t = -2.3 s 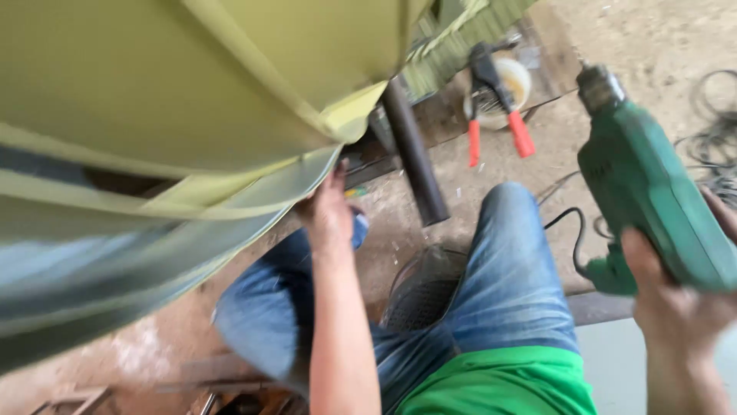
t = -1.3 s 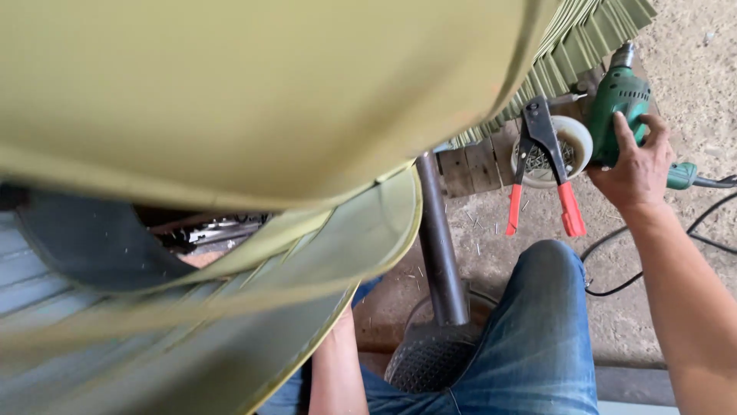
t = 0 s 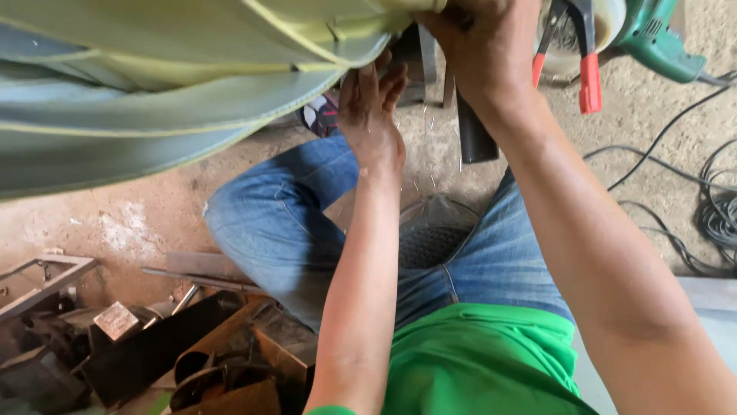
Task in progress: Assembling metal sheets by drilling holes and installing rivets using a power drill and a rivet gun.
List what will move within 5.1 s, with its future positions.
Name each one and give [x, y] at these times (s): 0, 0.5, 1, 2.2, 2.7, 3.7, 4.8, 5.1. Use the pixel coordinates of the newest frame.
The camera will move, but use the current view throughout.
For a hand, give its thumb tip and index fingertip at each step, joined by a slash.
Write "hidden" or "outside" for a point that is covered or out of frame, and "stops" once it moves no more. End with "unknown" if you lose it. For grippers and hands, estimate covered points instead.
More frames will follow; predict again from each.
curved yellow-green metal sheet assembly: [190, 63] [199, 69] [194, 63] [212, 66] [215, 56] [220, 58] [233, 66] [233, 62]
left hand: [366, 68]/[365, 52] [365, 68]/[365, 51] [356, 73]/[360, 59] [340, 83]/[339, 71] [342, 86]/[345, 71] [345, 87]/[346, 70] [348, 78]/[337, 60] [348, 77]/[338, 59]

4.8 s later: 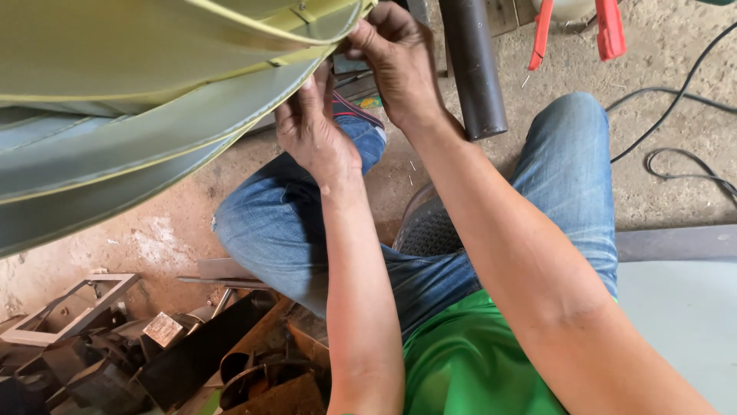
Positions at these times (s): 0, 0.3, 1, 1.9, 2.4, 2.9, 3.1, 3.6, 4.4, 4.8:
curved yellow-green metal sheet assembly: [173, 86] [172, 83] [162, 81] [168, 72] [152, 71] [157, 83] [155, 80] [159, 80] outside outside
left hand: [301, 76]/[288, 57] [302, 74]/[289, 56] [337, 40]/[333, 23] [336, 42]/[313, 17] [337, 44]/[319, 26] [342, 43]/[328, 26] [340, 43]/[329, 29] [341, 44]/[331, 31] [324, 112]/[304, 103] [317, 121]/[289, 92]
right hand: [350, 25]/[351, 18] [349, 17]/[350, 13] [349, 16]/[349, 11] [425, 3]/outside [430, 19]/outside [389, 33]/outside [391, 35]/[373, 9] [387, 80]/[393, 41] [643, 63]/outside [626, 64]/outside

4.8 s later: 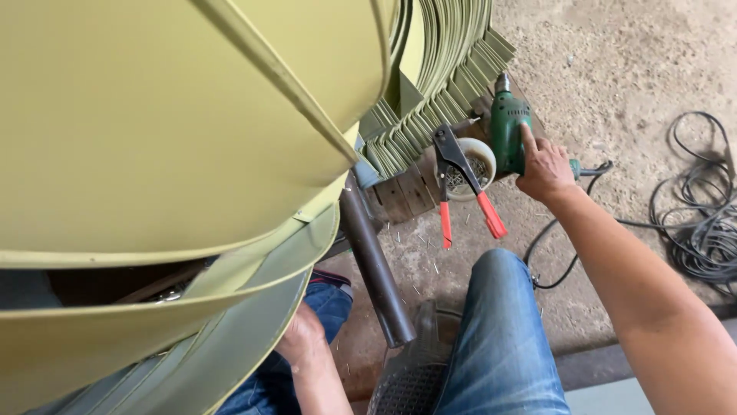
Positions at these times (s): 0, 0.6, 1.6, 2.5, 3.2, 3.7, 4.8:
green power drill: [510, 127] [548, 115] [385, 364] [374, 374] [386, 372] [608, 221] [512, 131]
curved yellow-green metal sheet assembly: [173, 213] [164, 219] [129, 251] [138, 259] [157, 246] [180, 202] [192, 187]
left hand: [259, 295]/[238, 270] [273, 292]/[255, 272] [290, 250]/[284, 252] [281, 269]/[276, 270] [296, 272]/[285, 254] [279, 261]/[260, 256] [262, 289]/[251, 279]
right hand: [520, 181]/[525, 123] [561, 159]/[575, 115] [393, 403]/[409, 344] [378, 413]/[392, 349] outside/[404, 351] [576, 262]/[640, 234] [507, 154]/[523, 122]

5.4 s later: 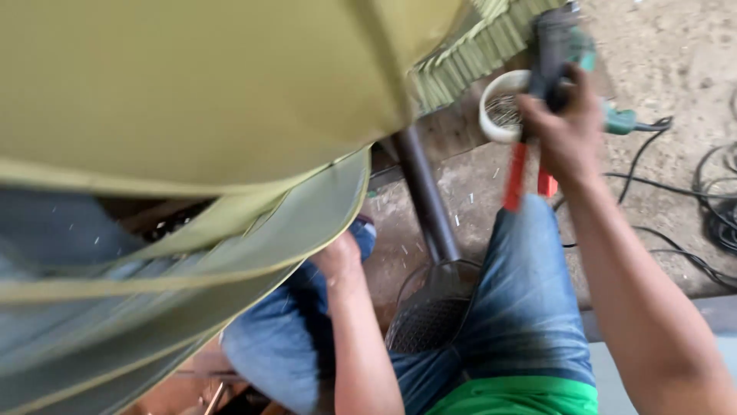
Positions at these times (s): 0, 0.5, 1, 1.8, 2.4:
red-handled rivet gun: [544, 104] [395, 247] [381, 221] [383, 237] [385, 233]
curved yellow-green metal sheet assembly: [196, 179] [175, 180] [177, 174] [177, 190] [169, 193]
left hand: [314, 209]/[305, 189] [320, 182]/[323, 187] [335, 191]/[334, 185] [377, 216]/[352, 185] [372, 216]/[340, 187]
right hand: [525, 106]/[549, 75] [382, 271]/[380, 247] [361, 224]/[366, 196] [366, 237]/[375, 209] [380, 253]/[376, 233]

